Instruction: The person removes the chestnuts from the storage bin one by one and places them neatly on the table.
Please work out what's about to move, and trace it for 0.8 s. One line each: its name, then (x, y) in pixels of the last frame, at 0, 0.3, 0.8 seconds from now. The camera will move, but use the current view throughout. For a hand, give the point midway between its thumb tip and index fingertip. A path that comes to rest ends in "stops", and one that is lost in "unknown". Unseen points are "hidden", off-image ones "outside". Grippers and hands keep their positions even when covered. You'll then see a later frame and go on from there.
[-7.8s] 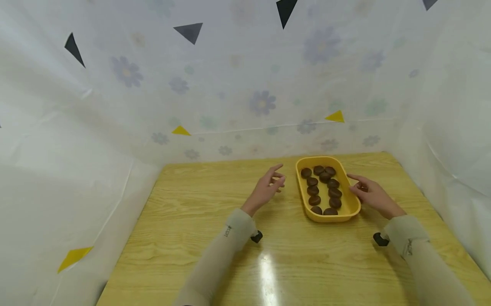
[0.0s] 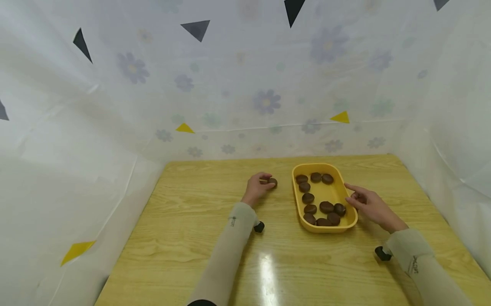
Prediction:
left hand: (276, 181) (274, 180) (272, 171)

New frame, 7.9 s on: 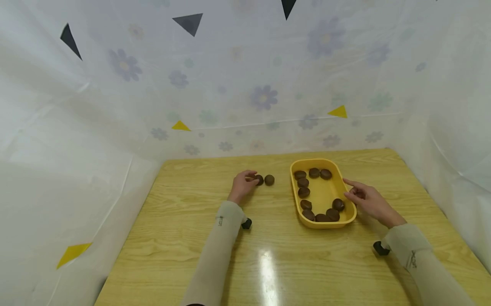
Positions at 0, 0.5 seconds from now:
left hand: (260, 177) (270, 168)

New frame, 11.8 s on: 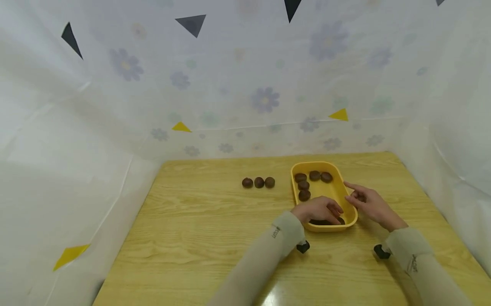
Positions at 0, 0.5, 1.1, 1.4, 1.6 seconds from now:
brown chestnut: (338, 221) (339, 220) (342, 217) (343, 215) (344, 212)

